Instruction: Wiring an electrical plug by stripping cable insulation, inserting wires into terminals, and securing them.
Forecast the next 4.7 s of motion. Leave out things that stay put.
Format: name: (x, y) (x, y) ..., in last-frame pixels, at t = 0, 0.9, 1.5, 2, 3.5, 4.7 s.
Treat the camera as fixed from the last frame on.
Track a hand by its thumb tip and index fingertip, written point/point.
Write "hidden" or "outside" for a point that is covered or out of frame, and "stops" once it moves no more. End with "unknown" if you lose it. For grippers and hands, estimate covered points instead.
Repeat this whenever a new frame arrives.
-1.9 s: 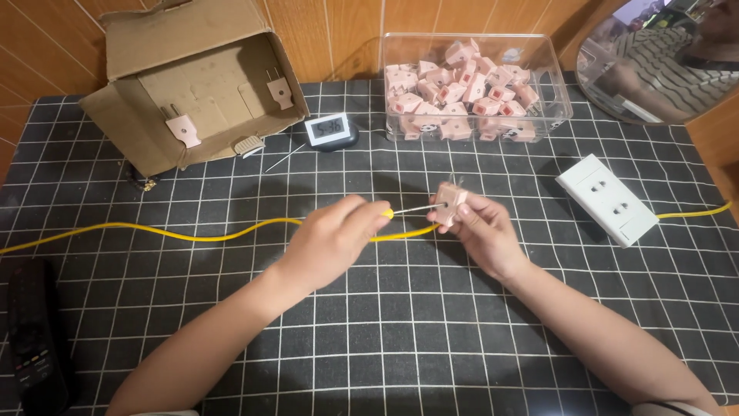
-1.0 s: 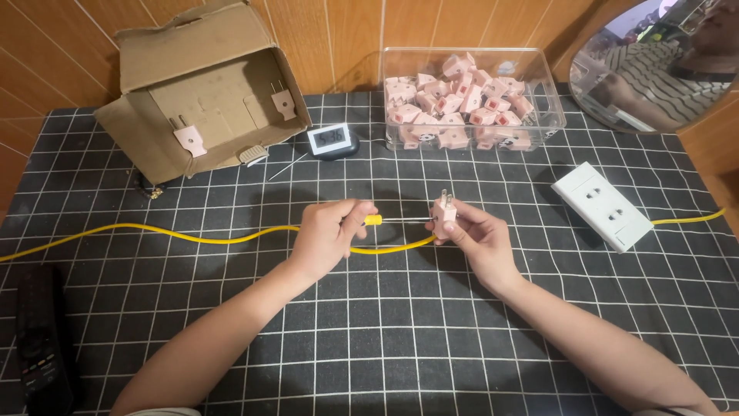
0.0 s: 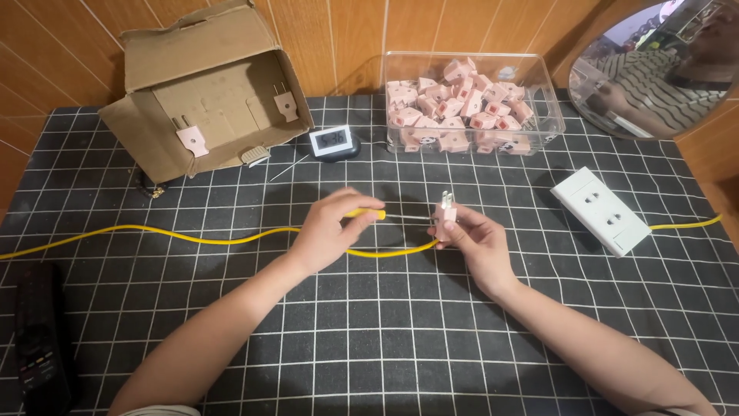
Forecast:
yellow-handled screwdriver: (380, 215) (379, 219) (379, 219) (381, 215) (388, 232) (397, 254)
pink plug shell half: (443, 221) (440, 219) (441, 218) (442, 219) (454, 224) (493, 205)
metal plug prong: (449, 200) (446, 200) (446, 198) (448, 198) hidden (430, 193)
left hand: (374, 212)/(381, 205) (378, 218)/(382, 205) (373, 209)/(379, 210) (376, 219)/(384, 202) (392, 242)/(386, 233) (392, 258)/(398, 246)
right hand: (443, 223)/(441, 202) (440, 219)/(438, 203) (438, 218)/(437, 203) (437, 218)/(435, 204) (449, 207)/(441, 215) (478, 212)/(479, 199)

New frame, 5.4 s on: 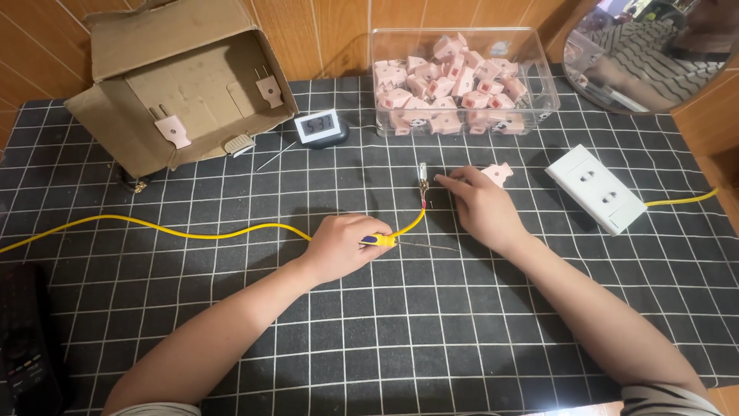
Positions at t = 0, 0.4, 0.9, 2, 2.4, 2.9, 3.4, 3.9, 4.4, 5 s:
yellow-handled screwdriver: (389, 240) (389, 241) (390, 245) (378, 206) (378, 214) (378, 208) (388, 242) (389, 253) (388, 253) (379, 217)
metal plug prong: (425, 178) (425, 178) (425, 178) (441, 198) (440, 199) (440, 196) (440, 196) (445, 192) hidden hidden
metal plug prong: (421, 177) (421, 177) (421, 177) (433, 187) (433, 187) (433, 186) (433, 186) (434, 186) (434, 186) (441, 207)
left hand: (385, 245)/(390, 232) (385, 246)/(390, 234) (386, 250)/(391, 239) (367, 212)/(380, 208) (374, 221)/(382, 208) (377, 216)/(381, 202) (389, 247)/(386, 232) (384, 256)/(390, 243) (382, 257)/(389, 243) (380, 226)/(383, 209)
right hand: (459, 195)/(442, 185) (445, 214)/(434, 207) (448, 191)/(434, 185) (444, 195)/(439, 189) (443, 197)/(440, 190) (445, 194)/(444, 190) (445, 193)/(441, 189) (451, 187)/(448, 187) (443, 196)/(442, 186) (446, 194)/(437, 193)

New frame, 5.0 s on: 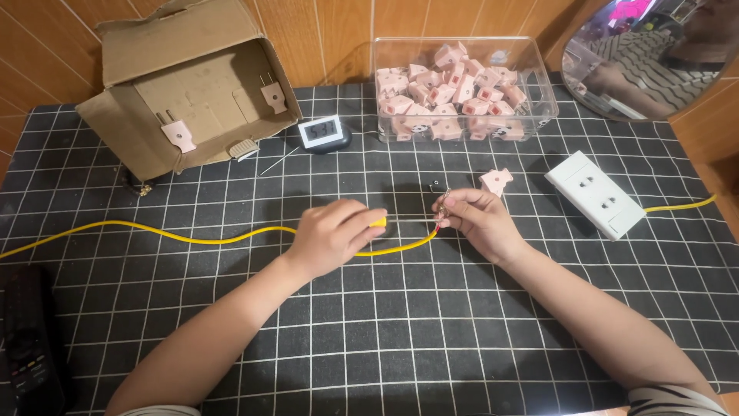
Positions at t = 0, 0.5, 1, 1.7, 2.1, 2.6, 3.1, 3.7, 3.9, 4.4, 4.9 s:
yellow-handled screwdriver: (381, 222) (378, 214) (379, 216) (379, 215) (376, 218) (389, 255) (365, 222) (398, 275) (401, 269) (403, 271) (395, 265)
yellow cable: (218, 242) (218, 241) (218, 241) (219, 238) (218, 239) (215, 239) (195, 209) stops
metal plug prong: (442, 213) (441, 211) (441, 214) (446, 206) (443, 209) (446, 209) (437, 211) (414, 271) (412, 271) (414, 270) (413, 261)
left hand: (381, 230)/(385, 214) (371, 220)/(379, 211) (367, 219)/(379, 218) (373, 215)/(380, 208) (369, 208)/(373, 208) (385, 257)/(388, 242) (375, 223)/(384, 209) (394, 266)/(407, 260) stops
right hand: (447, 200)/(438, 199) (448, 201)/(440, 202) (447, 204)/(440, 205) (448, 201)/(445, 197) (444, 204)/(440, 201) (452, 197)/(443, 200) (443, 211)/(436, 212) (415, 267)/(405, 262) (414, 270)/(401, 265) (416, 264)/(396, 254) (489, 208)/(468, 183)

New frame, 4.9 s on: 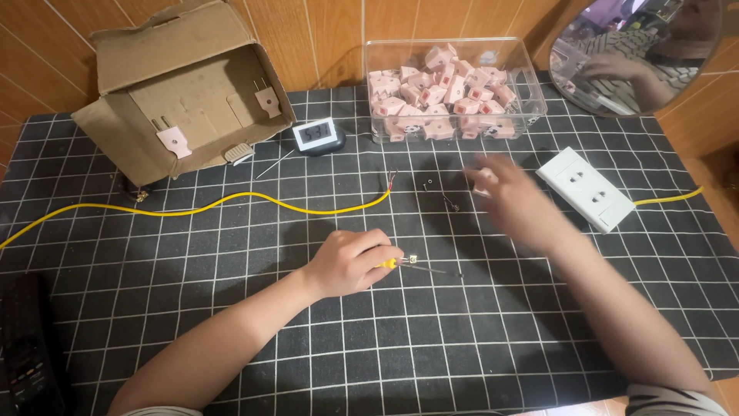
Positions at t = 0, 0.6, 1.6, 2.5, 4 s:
yellow-handled screwdriver: (391, 263) (393, 265) (391, 263) (378, 242) (391, 263)
pink plug shell half: (487, 178) (478, 189) (498, 177) (428, 239) (425, 260)
pink plug shell half: (481, 192) (476, 194) (480, 175) (471, 184) (471, 184)
metal plug prong: (409, 259) (409, 263) (407, 260) (407, 241) (410, 256)
left hand: (395, 263)/(399, 259) (393, 266)/(398, 260) (394, 264)/(397, 259) (395, 243)/(397, 241) (395, 254)/(404, 255)
right hand: (482, 206)/(461, 182) (485, 200)/(467, 182) (494, 168)/(481, 166) (421, 250)/(417, 259) (409, 263)/(407, 274)

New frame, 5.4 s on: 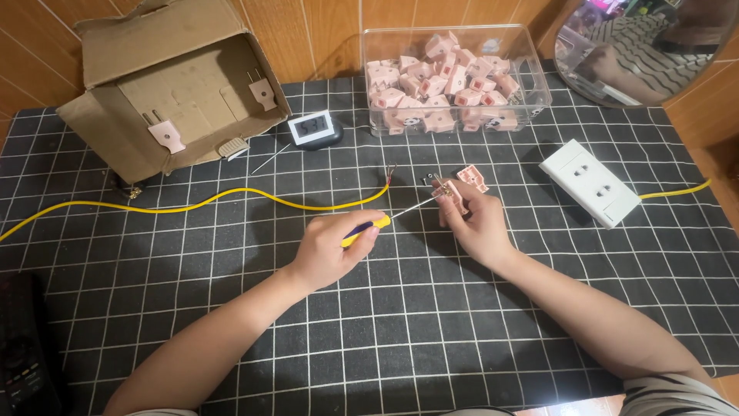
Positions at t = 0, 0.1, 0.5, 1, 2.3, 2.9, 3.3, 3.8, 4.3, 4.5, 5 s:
yellow-handled screwdriver: (383, 221) (383, 220) (384, 213) (387, 216) (377, 200) (383, 216) (371, 224) (385, 256) (391, 282) stops
pink plug shell half: (451, 196) (452, 197) (451, 199) (449, 203) (464, 189) (463, 191) (456, 196) (435, 224) (445, 202) (443, 204) (436, 213)
metal plug prong: (450, 199) (450, 199) (450, 199) (450, 199) (450, 199) (450, 199) (431, 218) (407, 243) (397, 269) (397, 271) (401, 265)
metal plug prong: (439, 187) (439, 188) (437, 187) (436, 191) (459, 179) (457, 179) (452, 184) (430, 211) (444, 187) (439, 189) (432, 198)
left hand: (376, 229)/(383, 215) (377, 229)/(384, 215) (381, 226)/(388, 218) (383, 229)/(391, 222) (375, 210)/(376, 192) (385, 225)/(385, 205) (388, 229)/(384, 223) (397, 243)/(405, 233) (398, 263)/(404, 256) (396, 271)/(402, 264) (398, 261)/(399, 257)
right hand: (442, 196)/(434, 187) (440, 197)/(432, 188) (443, 202)/(440, 189) (435, 209)/(439, 206) (457, 182)/(450, 190) (457, 183)/(450, 189) (449, 190)/(440, 198) (429, 214)/(411, 230) (440, 194)/(424, 206) (438, 196)/(426, 210) (430, 203)/(416, 217)

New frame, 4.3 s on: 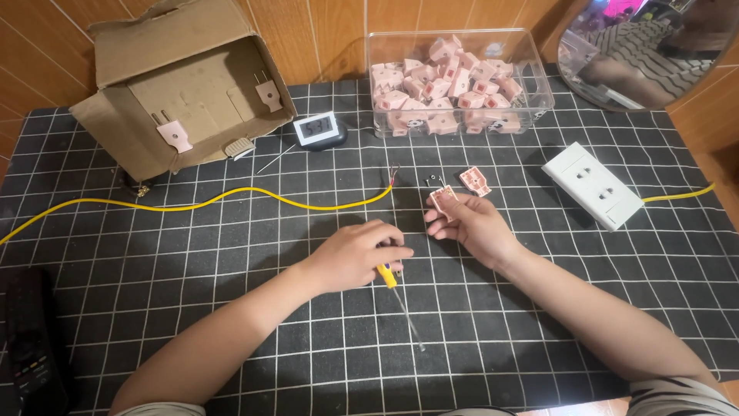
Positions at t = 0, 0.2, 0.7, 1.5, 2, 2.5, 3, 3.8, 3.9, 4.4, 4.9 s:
yellow-handled screwdriver: (390, 281) (390, 285) (387, 282) (382, 273) (367, 255) (360, 251) (364, 251) (381, 211) (383, 215) (383, 221) (387, 229)
pink plug shell half: (445, 203) (443, 205) (436, 214) (430, 220) (427, 229) (421, 240) (419, 247) (444, 203) (441, 203) (439, 204) (434, 211)
metal plug prong: (396, 268) (396, 271) (400, 265) (402, 241) (404, 236) (407, 238) (407, 241) (433, 194) (431, 193) (429, 195) (424, 202)
metal plug prong: (443, 188) (439, 190) (432, 199) (426, 205) (424, 215) (414, 225) (412, 233) (444, 191) (441, 190) (439, 193) (431, 198)
left hand: (398, 263)/(403, 255) (395, 271)/(401, 263) (398, 260)/(398, 256) (398, 247)/(400, 244) (396, 231)/(400, 229) (396, 232)/(404, 230) (396, 236)/(405, 231) (374, 220)/(384, 203) (378, 225)/(389, 209) (382, 231)/(385, 218) (387, 240)/(391, 218)
right hand: (439, 195)/(424, 207) (438, 197)/(426, 211) (430, 203)/(416, 218) (426, 209)/(407, 221) (424, 222)/(404, 231) (416, 235)/(405, 252) (414, 244)/(407, 260) (437, 202)/(424, 205) (436, 203)/(424, 203) (432, 207)/(422, 199) (428, 215)/(419, 208)

